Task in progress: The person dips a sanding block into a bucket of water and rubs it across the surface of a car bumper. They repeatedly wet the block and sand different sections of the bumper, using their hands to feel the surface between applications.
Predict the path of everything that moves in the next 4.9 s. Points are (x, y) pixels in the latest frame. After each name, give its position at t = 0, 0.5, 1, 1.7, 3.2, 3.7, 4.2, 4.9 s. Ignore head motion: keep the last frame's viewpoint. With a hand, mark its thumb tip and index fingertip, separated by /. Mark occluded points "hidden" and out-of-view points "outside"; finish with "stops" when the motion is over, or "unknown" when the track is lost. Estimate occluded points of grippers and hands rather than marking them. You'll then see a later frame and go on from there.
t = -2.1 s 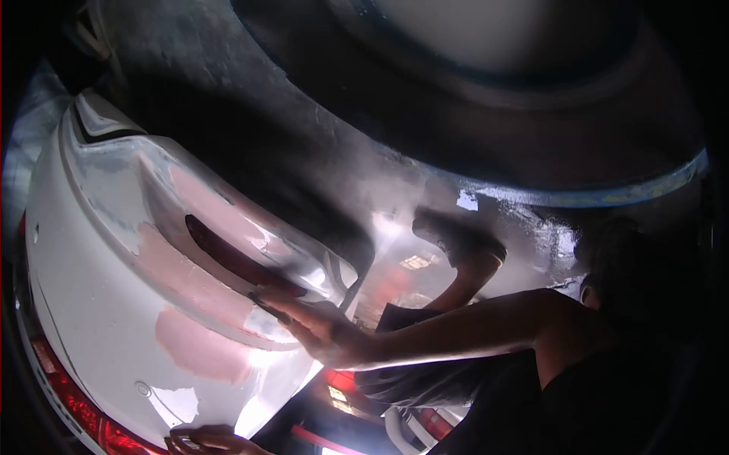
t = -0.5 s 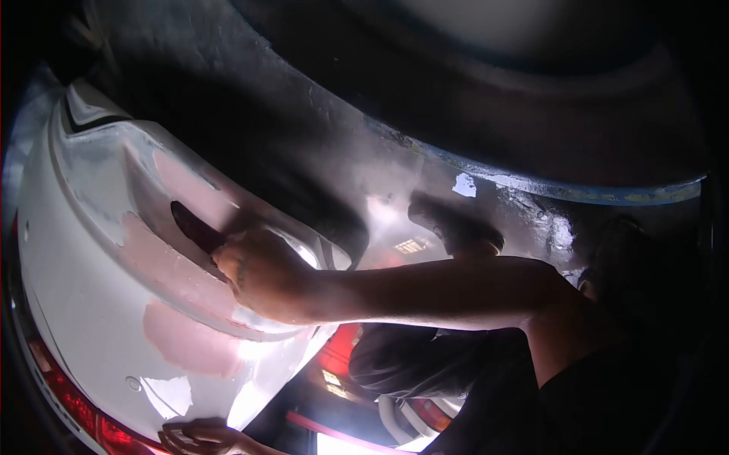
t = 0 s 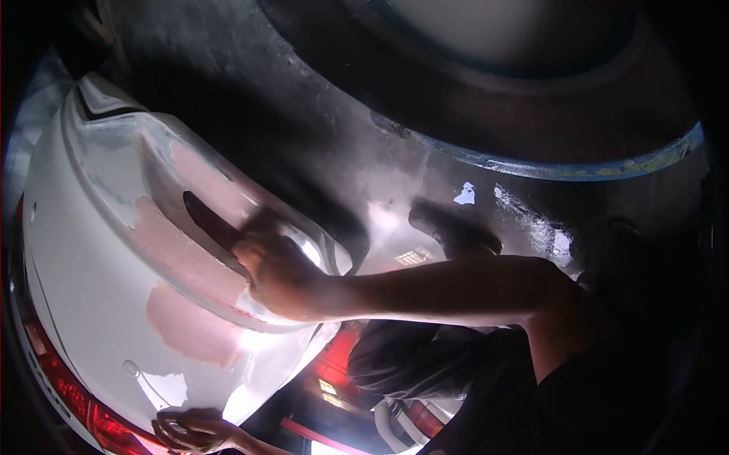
small dark grey sanding block: hidden hidden hidden hidden (312, 285) (286, 283) (294, 284) (307, 286)
right hand: (255, 272)/(247, 267) (243, 266)/(234, 261) (262, 274)/(253, 271) (256, 268)/(249, 263) (329, 294)/(319, 283) (305, 288)/(289, 279) (306, 291)/(297, 284) (315, 290)/(308, 279)

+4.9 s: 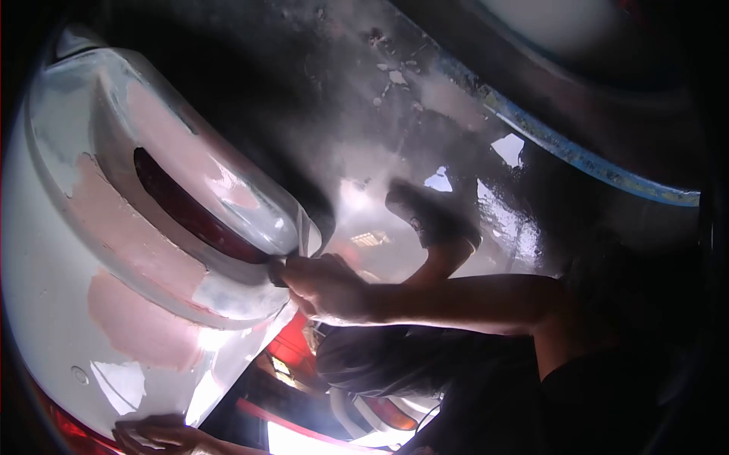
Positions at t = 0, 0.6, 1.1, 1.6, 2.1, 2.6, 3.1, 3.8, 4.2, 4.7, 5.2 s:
small dark grey sanding block: (277, 273) (250, 270) (266, 273) (282, 274) (309, 277) (317, 282) (266, 261) (261, 266) (285, 273) (284, 270) (267, 268)
left hand: (137, 426)/(118, 417) (136, 426)/(117, 417) (143, 425)/(123, 416) (136, 424)/(118, 415) (135, 420)/(121, 414) (138, 426)/(120, 417) (132, 433)/(116, 424) (143, 418)/(127, 420) (143, 409)/(125, 411) (322, 353)/(322, 348) (329, 298)/(330, 292)
right hand: (287, 279)/(278, 265) (264, 277)/(262, 280) (287, 284)/(262, 269) (299, 287)/(288, 270) (319, 282)/(312, 275) (326, 285)/(313, 280) (269, 263)/(266, 253) (264, 270)/(270, 266) (275, 270)/(283, 262) (282, 275)/(289, 267) (276, 274)/(279, 267)

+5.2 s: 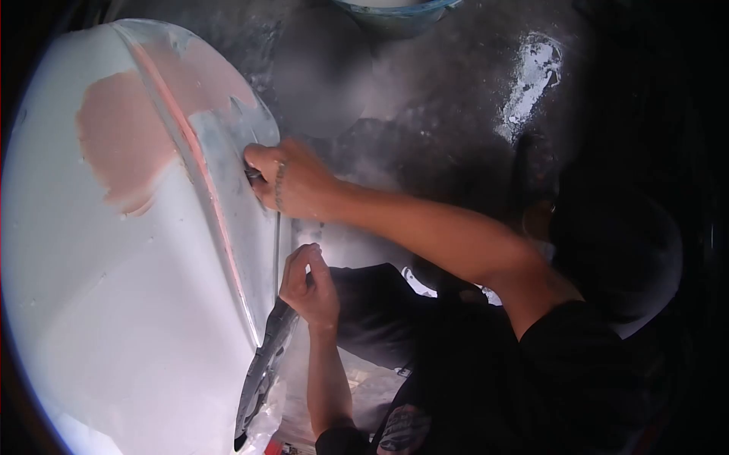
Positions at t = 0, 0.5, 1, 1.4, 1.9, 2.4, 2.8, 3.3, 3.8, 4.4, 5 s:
small dark grey sanding block: (253, 174) (256, 179) (270, 193) (254, 179) (258, 181) (262, 187) (263, 185) (243, 141) (273, 140) hidden hidden
left hand: (314, 250)/(314, 244) (380, 227)/(372, 213) (373, 220)/(369, 205) (377, 222)/(373, 206) (377, 218)/(373, 203) (378, 223)/(377, 209) (379, 217)/(376, 204) (376, 217)/(372, 203) (374, 223)/(368, 214) (376, 226)/(370, 209) (375, 221)/(367, 202)
right hand: (260, 183)/(265, 173) (263, 181)/(271, 174) (267, 195)/(277, 185) (260, 190)/(271, 178) (266, 192)/(276, 180) (264, 187)/(274, 176) (266, 192)/(277, 183) (245, 147)/(255, 139) (272, 148)/(283, 143) (250, 150)/(255, 148) (252, 155)/(254, 152)

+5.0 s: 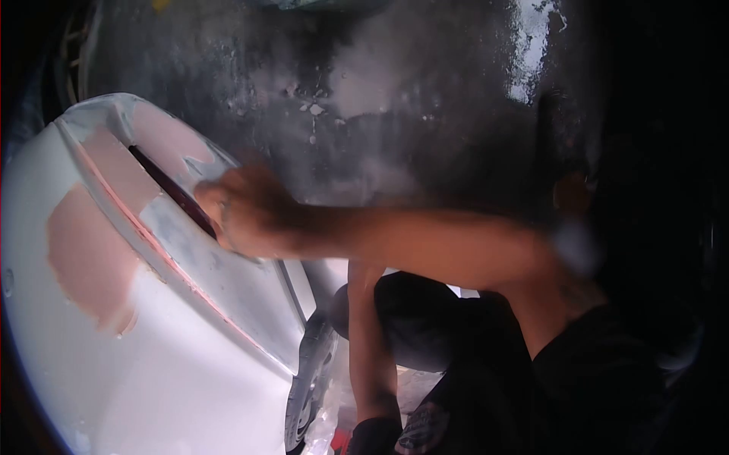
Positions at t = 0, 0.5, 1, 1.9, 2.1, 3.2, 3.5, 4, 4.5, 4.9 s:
small dark grey sanding block: hidden hidden hidden (223, 142) (266, 223) (271, 238) (277, 252) (269, 234) (268, 224) (256, 218)
left hand: (390, 231)/(379, 210) (391, 226)/(382, 208) (390, 231)/(387, 213) (388, 233)/(381, 221) (386, 236)/(381, 224) (389, 240)/(384, 226) (393, 242)/(389, 223) (391, 242)/(387, 226) (393, 237)/(389, 224) (390, 226)/(384, 212)
right hand: (223, 215)/(221, 214) (206, 197)/(206, 195) (242, 233)/(247, 231) (210, 140)/(226, 120) (248, 225)/(261, 209) (249, 232)/(266, 216) (263, 253)/(277, 239) (253, 241)/(268, 226) (249, 228)/(273, 212) (249, 211)/(256, 189)

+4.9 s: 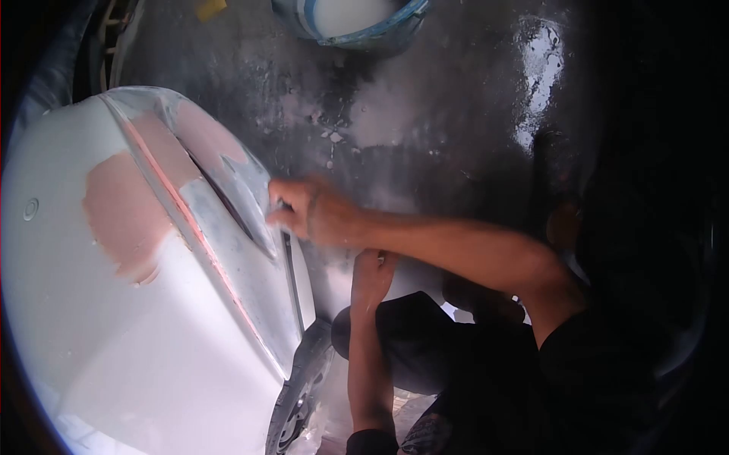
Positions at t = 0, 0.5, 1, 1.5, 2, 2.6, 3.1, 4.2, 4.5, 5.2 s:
small dark grey sanding block: (279, 214) (260, 93) outside hidden hidden (194, 128) (205, 149) (183, 126) (186, 124) (188, 119)
left hand: (392, 243)/(388, 232) (180, 415)/(154, 398) (113, 377)/(73, 389) (100, 377)/(53, 341) (68, 368)/(34, 324) (64, 369)/(33, 328) (253, 162)/(202, 140) (216, 122)/(188, 130) (215, 124)/(191, 131) (201, 113)/(191, 125)
right hand: (274, 206)/(283, 190) outside (266, 4)/(269, 3) (209, 119)/(203, 121) (206, 94)/(194, 96) (202, 124)/(196, 122) (197, 125)/(196, 123) (186, 124)/(184, 124) (190, 118)/(184, 120) (195, 113)/(213, 114)

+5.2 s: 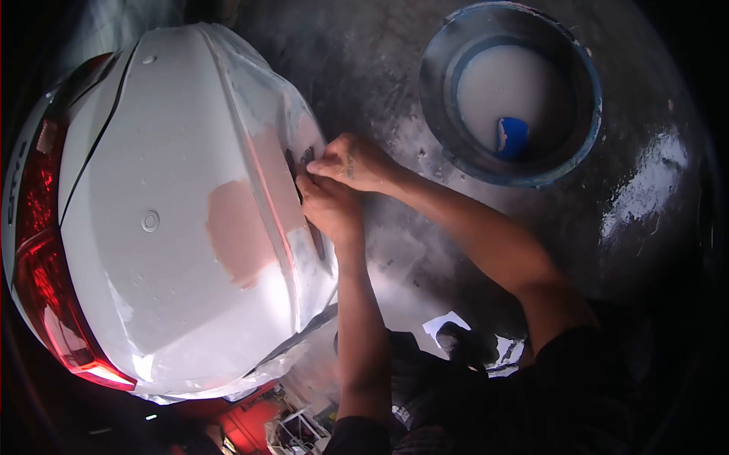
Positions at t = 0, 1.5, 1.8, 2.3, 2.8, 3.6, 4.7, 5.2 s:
small dark grey sanding block: (308, 160) (334, 192) (339, 206) (320, 194) hidden hidden hidden hidden
left hand: (320, 167)/(308, 165) (327, 195)/(335, 187) (332, 207)/(335, 202) (321, 222)/(309, 211) (217, 324)/(201, 324) (223, 321)/(214, 314) (230, 308)/(222, 305) (232, 312)/(222, 302)
right hand: (315, 161)/(330, 159) (353, 188)/(352, 186) (351, 203)/(352, 197) (322, 194)/(324, 190) (305, 178)/(308, 170) (301, 173)/(306, 170) (302, 172)/(304, 170) (302, 164)/(300, 163)

